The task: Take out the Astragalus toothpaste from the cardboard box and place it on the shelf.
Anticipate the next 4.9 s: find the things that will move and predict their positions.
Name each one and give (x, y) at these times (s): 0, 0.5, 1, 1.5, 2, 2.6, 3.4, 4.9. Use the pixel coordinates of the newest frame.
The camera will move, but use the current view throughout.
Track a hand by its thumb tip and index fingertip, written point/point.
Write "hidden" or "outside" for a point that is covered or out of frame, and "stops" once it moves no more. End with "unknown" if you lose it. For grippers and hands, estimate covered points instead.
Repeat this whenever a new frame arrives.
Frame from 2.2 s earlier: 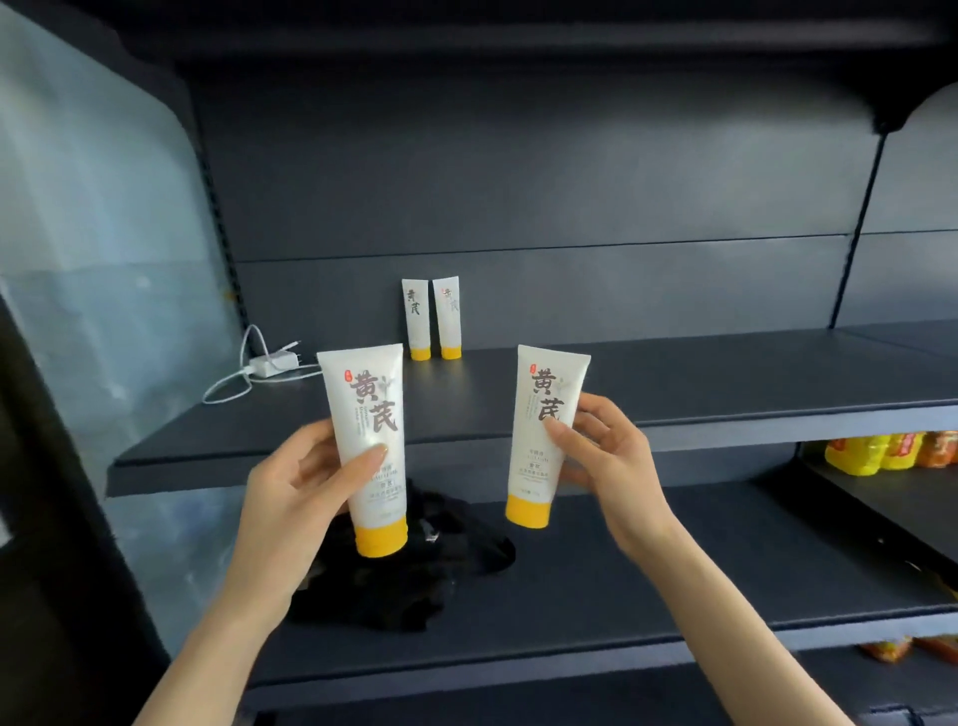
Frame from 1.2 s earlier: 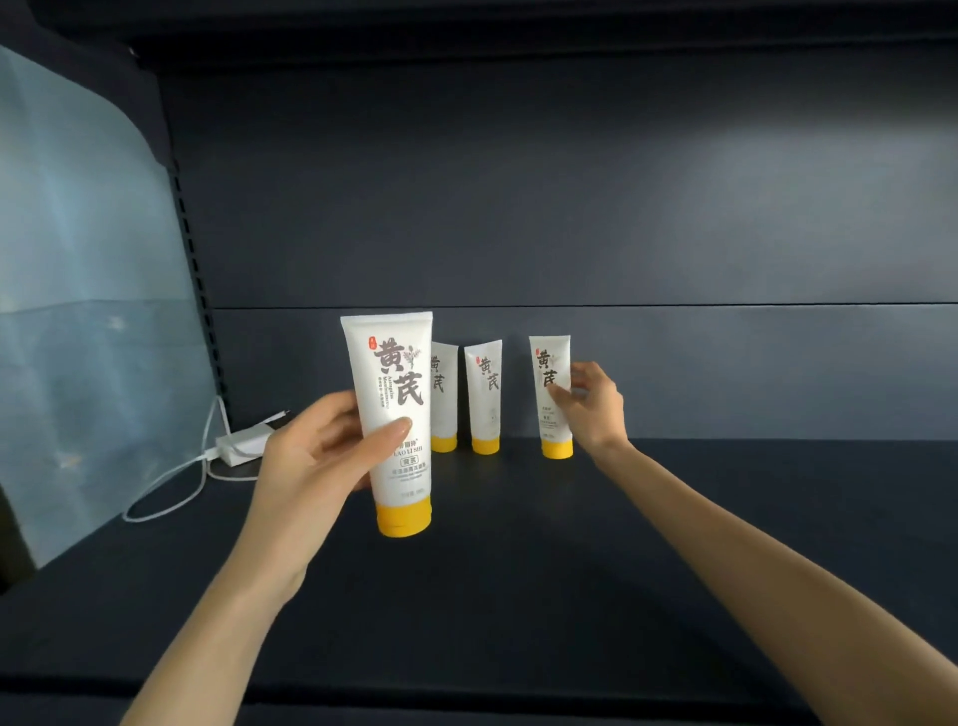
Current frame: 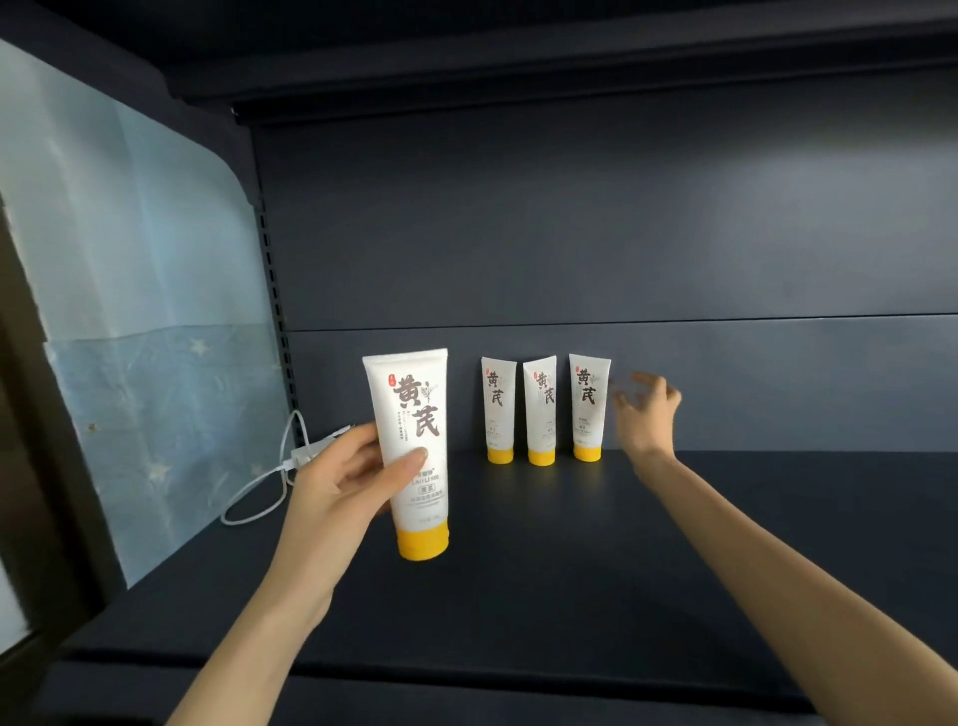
white toothpaste tube with yellow cap: (413, 454) (533, 431) (540, 451) (507, 422) (493, 425) (491, 427) (491, 427) hidden
left hand: (419, 459)/(412, 421) (547, 443)/(532, 412) (552, 464)/(532, 435) (431, 537)/(413, 466) (360, 562)/(364, 482) (348, 550)/(348, 488) (458, 644)/(434, 551) unknown
right hand: (619, 389)/(631, 376) (548, 492)/(560, 419) (519, 506)/(557, 426) (493, 450)/(524, 402) (481, 453)/(509, 414) (491, 437)/(528, 416) outside/(926, 657) unknown

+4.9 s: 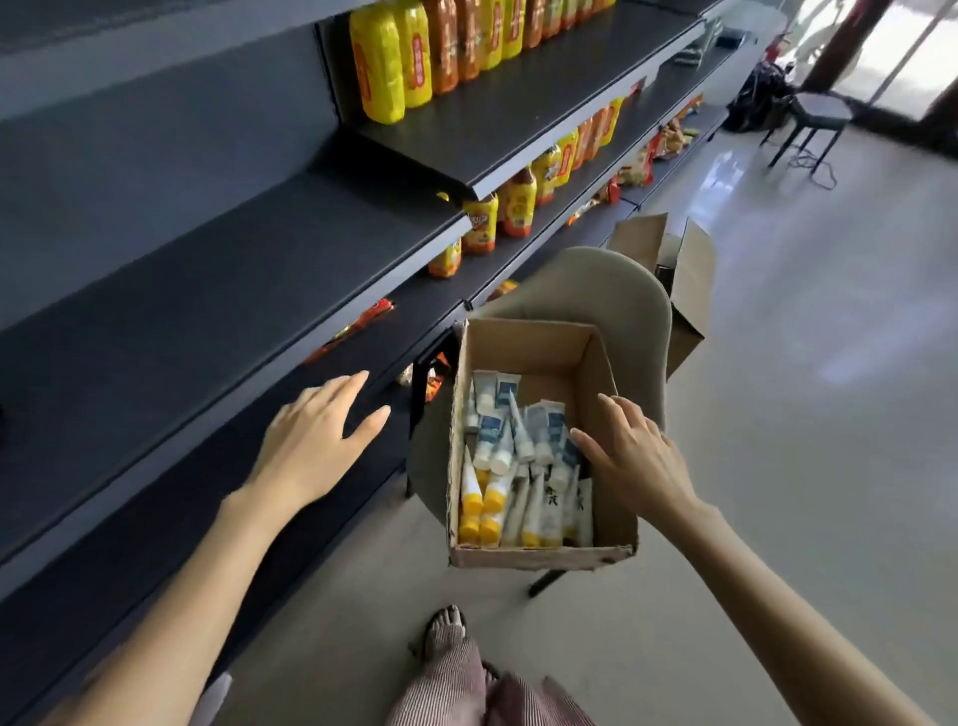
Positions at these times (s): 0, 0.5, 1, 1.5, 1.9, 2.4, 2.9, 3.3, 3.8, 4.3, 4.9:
white toothpaste tube with yellow cap: (498, 485) (498, 485) (498, 485) (497, 487) (518, 467) (457, 406) (456, 415) (437, 412) (439, 423) (444, 424) (441, 393)
white toothpaste tube with yellow cap: (534, 509) (534, 509) (534, 509) (534, 509) (534, 509) (534, 509) (534, 509) (534, 509) (525, 511) (527, 498) (506, 401)
left hand: (385, 403)/(364, 363) (425, 417)/(414, 387) (447, 430)/(433, 399) (452, 431)/(435, 395) (470, 427)/(460, 397) (471, 417)/(453, 404) (473, 422)/(452, 410) (454, 420)/(441, 409) (451, 427)/(440, 420) (455, 431)/(449, 421) (455, 397)/(447, 382)
right hand: (573, 428)/(599, 389) (518, 463)/(547, 446) (478, 487)/(511, 487) (488, 493)/(495, 509) (518, 492)/(517, 494) (448, 449)/(465, 436) (449, 459)/(466, 437) (518, 497)/(541, 478) (515, 506)/(530, 493) (519, 491)/(529, 487) (507, 397)/(494, 389)

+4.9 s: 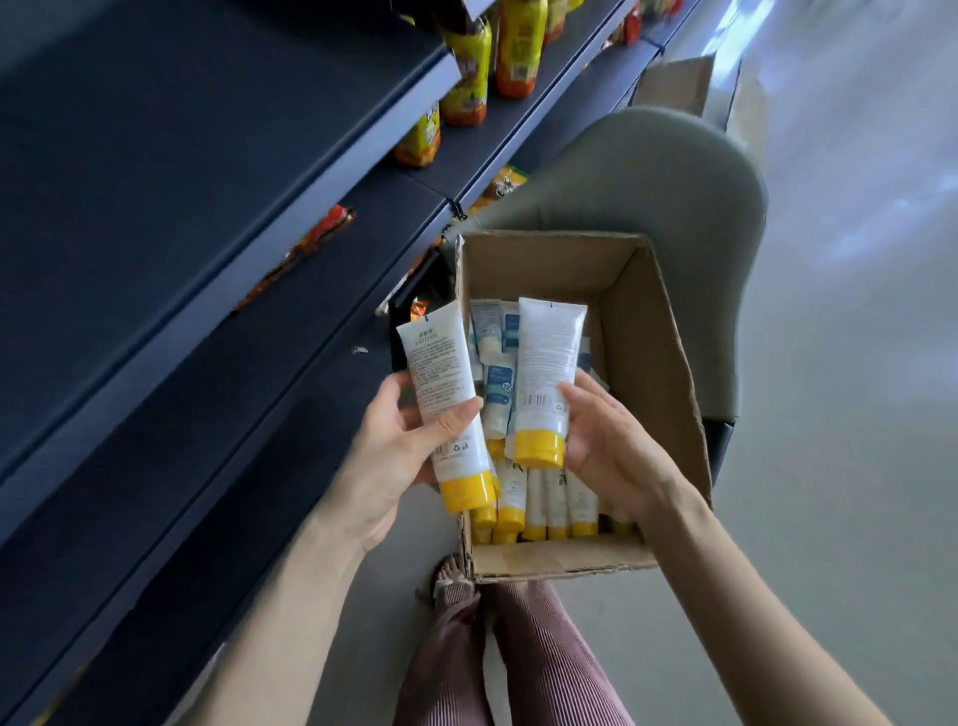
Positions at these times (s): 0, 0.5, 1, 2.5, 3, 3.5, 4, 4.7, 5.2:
white toothpaste tube with yellow cap: (448, 407) (301, 382) hidden hidden hidden hidden hidden hidden hidden
white toothpaste tube with yellow cap: (545, 382) (459, 337) hidden hidden hidden hidden hidden hidden hidden
left hand: (474, 409)/(451, 367) (325, 387)/(315, 290) unknown
right hand: (553, 384)/(525, 361) (518, 288)/(427, 243) unknown

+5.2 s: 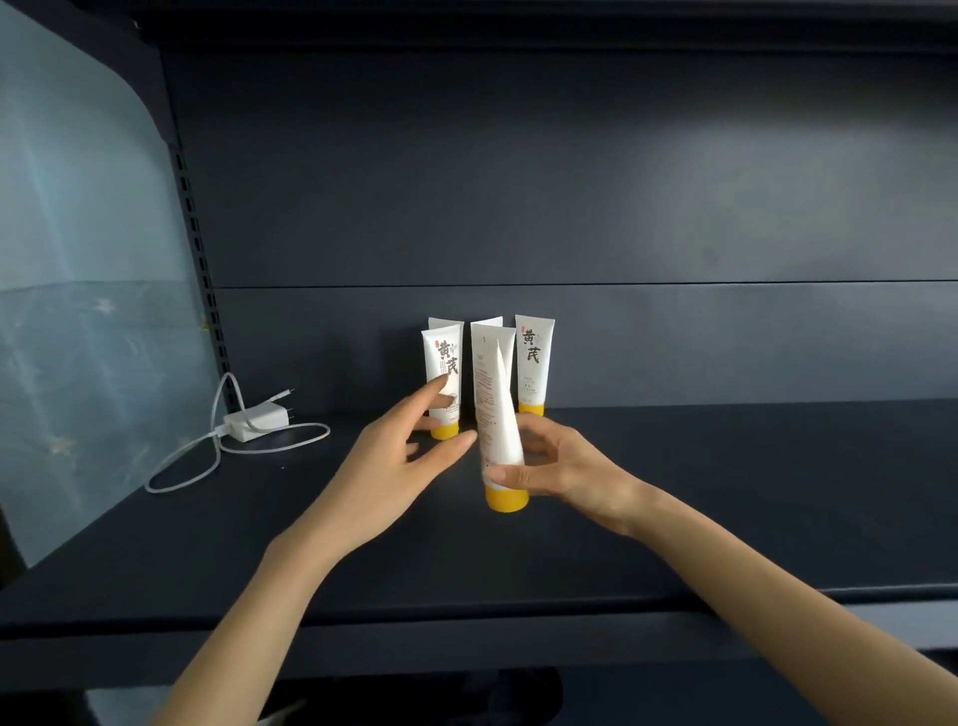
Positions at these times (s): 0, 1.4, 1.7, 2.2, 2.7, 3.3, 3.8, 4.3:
white toothpaste tube with yellow cap: (498, 416) (533, 380) (533, 380) (533, 380) (533, 380) hidden hidden hidden
left hand: (469, 435)/(458, 366) (385, 491)/(363, 425) (386, 498)/(361, 433) (439, 578)/(391, 503) (699, 714)/(579, 588) outside outside outside
right hand: (484, 475)/(480, 424) (519, 394)/(552, 386) (565, 420)/(598, 384) (797, 579)/(828, 499) outside unknown

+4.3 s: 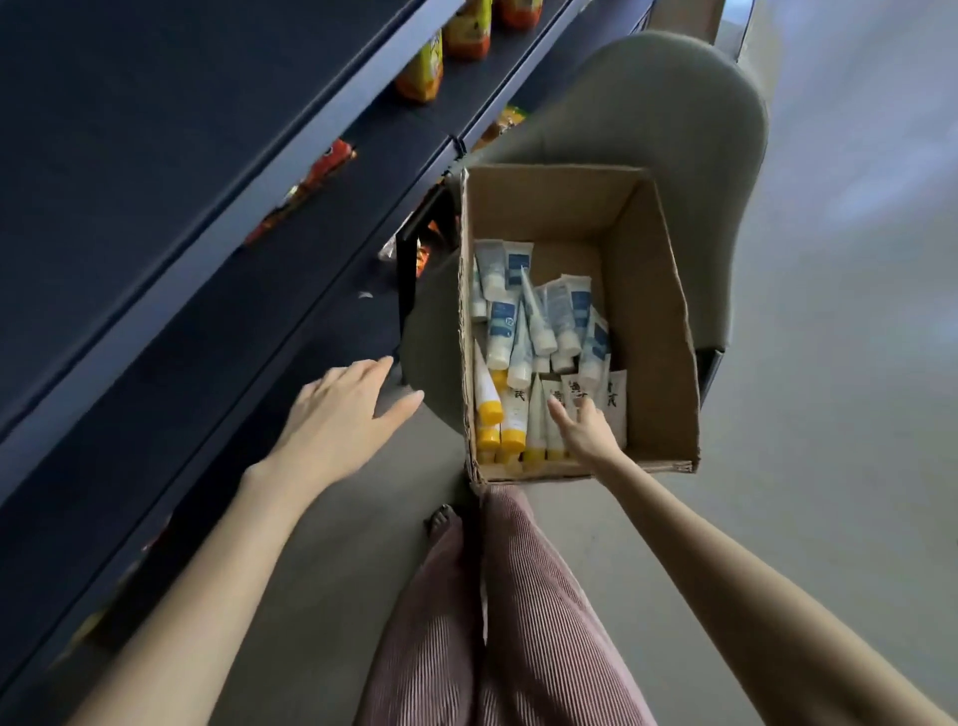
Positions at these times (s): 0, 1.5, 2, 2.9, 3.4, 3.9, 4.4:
white toothpaste tube with yellow cap: (485, 386) (517, 350) (471, 355) (444, 357) (433, 354) (420, 364) (403, 367)
white toothpaste tube with yellow cap: (575, 398) (575, 398) (575, 398) (575, 398) (578, 413) (580, 411) (546, 372)
left hand: (419, 386)/(389, 345) (464, 361)/(463, 346) (485, 349)/(474, 343) (452, 356)/(447, 337) (442, 354)/(436, 337) (428, 364)/(423, 346) (409, 364)/(410, 348)
right hand: (546, 398)/(574, 400) (538, 377)/(519, 378) (479, 404)/(496, 376) (567, 410)/(599, 406) (561, 432)/(599, 415) (562, 429)/(586, 419) (526, 369)/(529, 375)

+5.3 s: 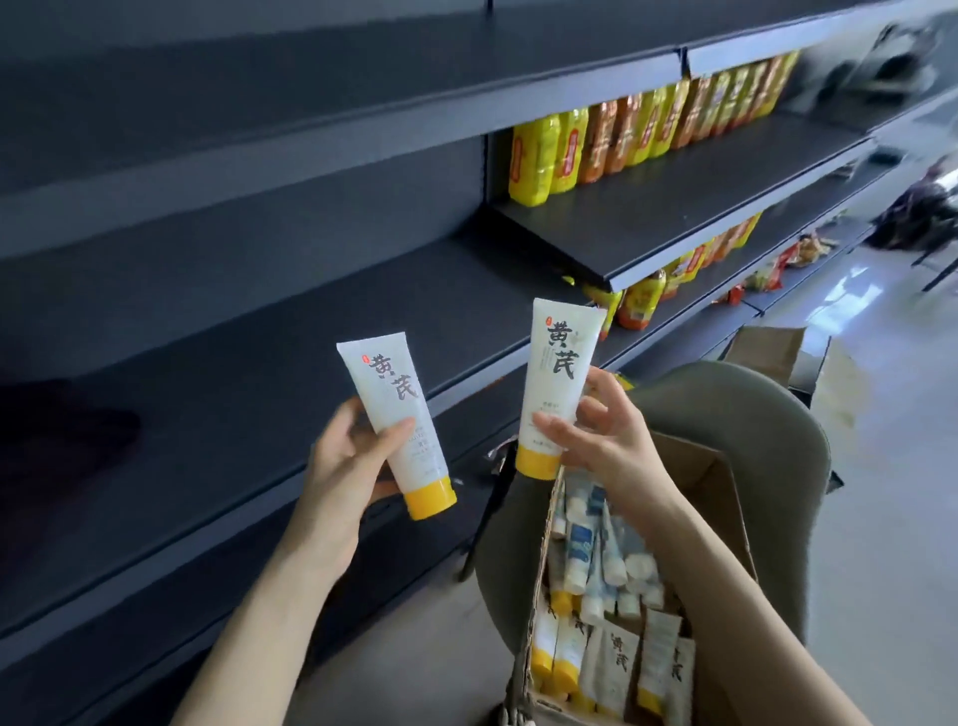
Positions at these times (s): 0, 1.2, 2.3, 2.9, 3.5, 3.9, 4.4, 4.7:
white toothpaste tube with yellow cap: (398, 427) hidden hidden hidden hidden hidden outside outside
white toothpaste tube with yellow cap: (555, 388) outside outside outside outside stops
right hand: (540, 420)/(553, 374) outside outside outside outside unknown

